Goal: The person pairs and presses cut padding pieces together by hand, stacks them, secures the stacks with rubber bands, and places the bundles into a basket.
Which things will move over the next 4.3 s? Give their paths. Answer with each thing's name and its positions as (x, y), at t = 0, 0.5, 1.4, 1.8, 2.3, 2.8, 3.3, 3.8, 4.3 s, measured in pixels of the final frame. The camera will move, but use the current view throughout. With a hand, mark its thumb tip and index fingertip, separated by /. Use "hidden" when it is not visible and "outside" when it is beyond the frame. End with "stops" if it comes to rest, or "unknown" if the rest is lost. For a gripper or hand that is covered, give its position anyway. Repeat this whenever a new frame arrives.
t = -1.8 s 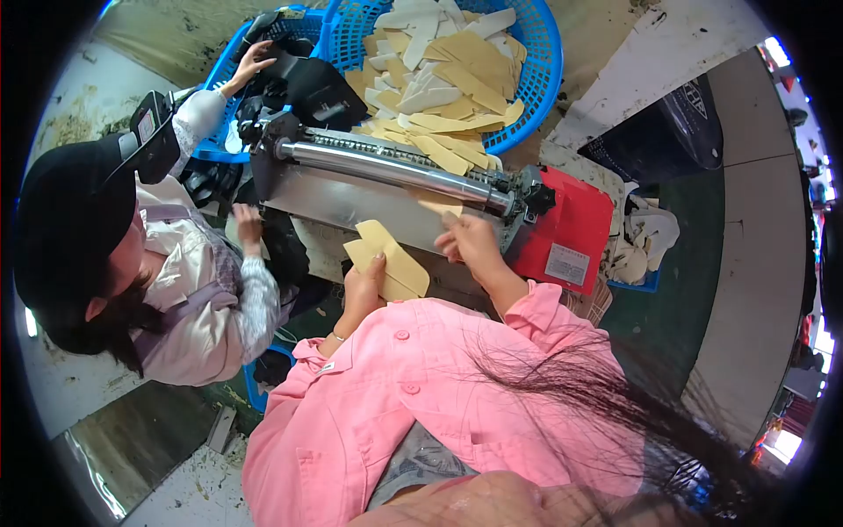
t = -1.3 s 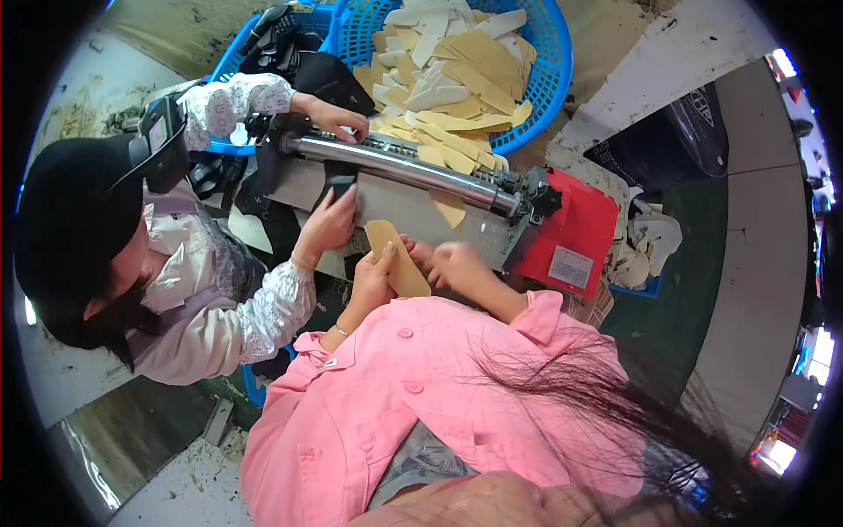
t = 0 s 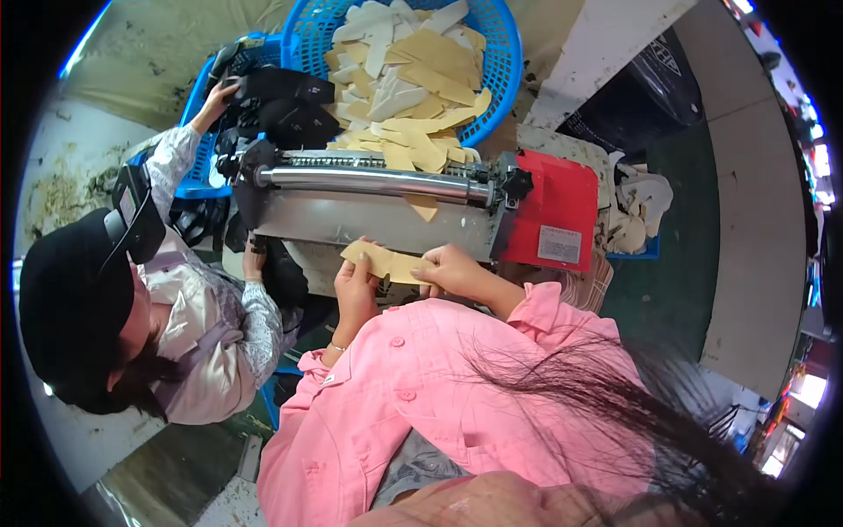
stack of cream and tan padding pieces: hidden hidden (564, 312) (509, 319) (470, 316) (468, 332) (361, 312) (374, 326) (366, 306)
white rubber band: hidden hidden (563, 314) (513, 320) (488, 319) (503, 300) hidden hidden hidden
left hand: (360, 253)/(364, 241) (427, 285)/(435, 276) (563, 330)/(566, 317) (509, 329)/(515, 314) (454, 337)/(448, 297) (446, 361)/(454, 311) (350, 323)/(372, 308) (377, 343)/(372, 325) (373, 327)/(366, 312)
right hand: (411, 260)/(420, 274) (513, 317)/(512, 326) (568, 332)/(580, 321) (533, 337)/(534, 338) (514, 319)/(524, 314) (504, 296)/(507, 299) (536, 312)/(537, 309) (582, 195)/(595, 196) (419, 150)/(417, 127)

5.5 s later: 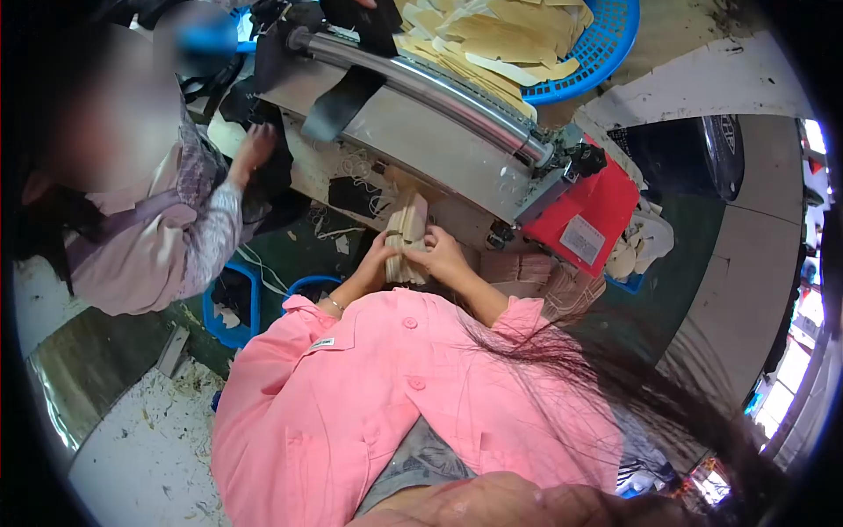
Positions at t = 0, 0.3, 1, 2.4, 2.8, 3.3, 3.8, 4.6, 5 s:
stack of cream and tan padding pieces: (407, 237) (407, 233) (425, 234) (437, 220) (388, 284) (359, 331) (378, 270) (379, 265) (371, 271)
white padding piece: hidden hidden hidden hidden hidden (337, 284) (370, 264) hidden hidden
white padding piece: hidden hidden hidden hidden (409, 209) (409, 209) (409, 209) (416, 158) (448, 145)
tan padding piece: hidden hidden hidden hidden hidden (399, 180) (399, 180) (406, 175) (424, 151)
left hand: (398, 248)/(397, 230) (391, 226)/(407, 227) (411, 230)/(405, 223) (361, 230)/(356, 220) (363, 286)/(381, 268) (358, 327)/(362, 321) (377, 278)/(373, 275) (379, 276)/(373, 271) (376, 281)/(368, 277)
right hand: (407, 252)/(424, 228) (411, 257)/(419, 232) (431, 258)/(436, 221) (413, 250)/(415, 206) (380, 308)/(377, 282) (379, 310)/(376, 298) (402, 225)/(411, 222) (413, 176)/(413, 163) (426, 171)/(430, 167)

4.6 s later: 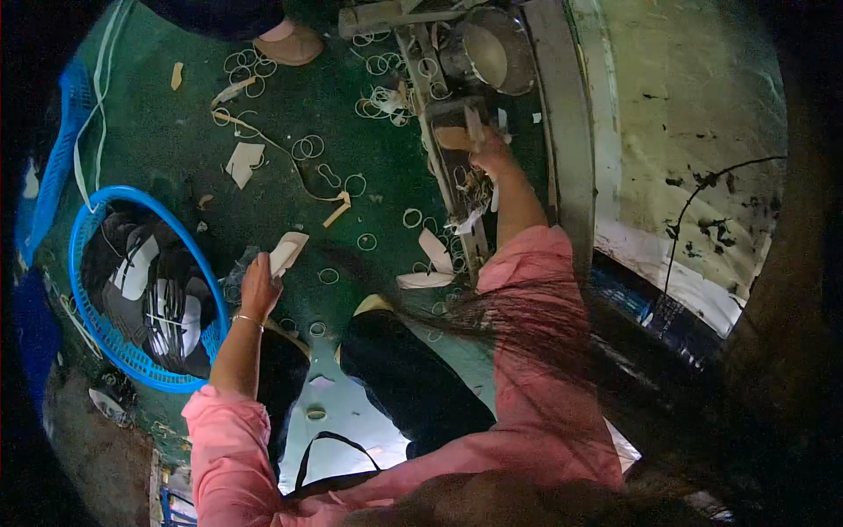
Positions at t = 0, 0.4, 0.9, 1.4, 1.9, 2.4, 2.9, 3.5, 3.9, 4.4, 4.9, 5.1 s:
stack of cream and tan padding pieces: (286, 253) (267, 262) (270, 272) (280, 298) (276, 310) (267, 312) (215, 403) (193, 402) outside hidden hidden hidden
white padding piece: (474, 126) (552, 161) (519, 180) hidden hidden hidden hidden hidden hidden hidden hidden hidden
tan padding piece: (454, 137) (538, 141) (513, 189) (456, 242) (440, 243) (398, 276) (406, 294) (371, 293) (348, 369) outside (758, 493) (749, 446)
white padding piece: (436, 250) (436, 250) (436, 250) (436, 250) (457, 246) hidden hidden hidden hidden hidden hidden hidden
white padding piece: (424, 279) (424, 279) (424, 279) (424, 279) (424, 279) (401, 290) (387, 303) (387, 297) (380, 420) hidden (749, 496) hidden
left hand: (272, 274)/(267, 259) (266, 289)/(255, 271) (277, 303)/(262, 283) (295, 336)/(276, 301) (290, 343)/(275, 320) (283, 347)/(270, 322) (247, 425)/(232, 401) (217, 418)/(211, 403) outside/(259, 521) unknown
right hand: (469, 150)/(485, 132) (514, 168)/(516, 167) (497, 193)/(500, 197) (439, 267)/(458, 246) (443, 269)/(458, 254) (416, 287)/(426, 274) (409, 316)/(419, 310) (387, 315)/(394, 303) (373, 405)/(385, 389) outside outside/(724, 504) (717, 499)/(732, 448)

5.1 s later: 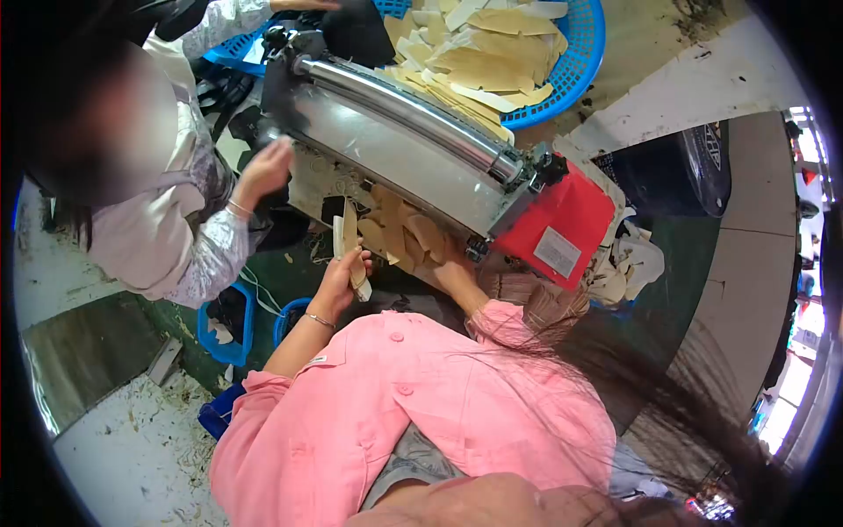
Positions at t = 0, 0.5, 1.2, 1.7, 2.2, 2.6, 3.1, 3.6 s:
stack of cream and tan padding pieces: (350, 244) (348, 233) (346, 195) (354, 187) (370, 175) (365, 184) (367, 182) (382, 178)
tan padding piece: hidden hidden hidden (417, 157) (463, 85) hidden hidden hidden
tan padding piece: hidden hidden hidden hidden (422, 164) (433, 141) (433, 141) hidden
tan padding piece: hidden hidden hidden hidden hidden hidden (404, 164) (451, 99)
left hand: (357, 248)/(362, 241) (354, 236)/(368, 230) (368, 205)/(373, 194) (369, 199)/(375, 197) (384, 187)/(393, 188) (373, 192)/(384, 195) (374, 182)/(387, 180) (395, 184)/(396, 187)
right hand: (430, 263)/(446, 239) (441, 267)/(446, 242) (379, 206)/(382, 194) (431, 180)/(429, 191) (420, 202)/(418, 211) (417, 197)/(429, 210) (413, 200)/(420, 204) (404, 207)/(414, 216)

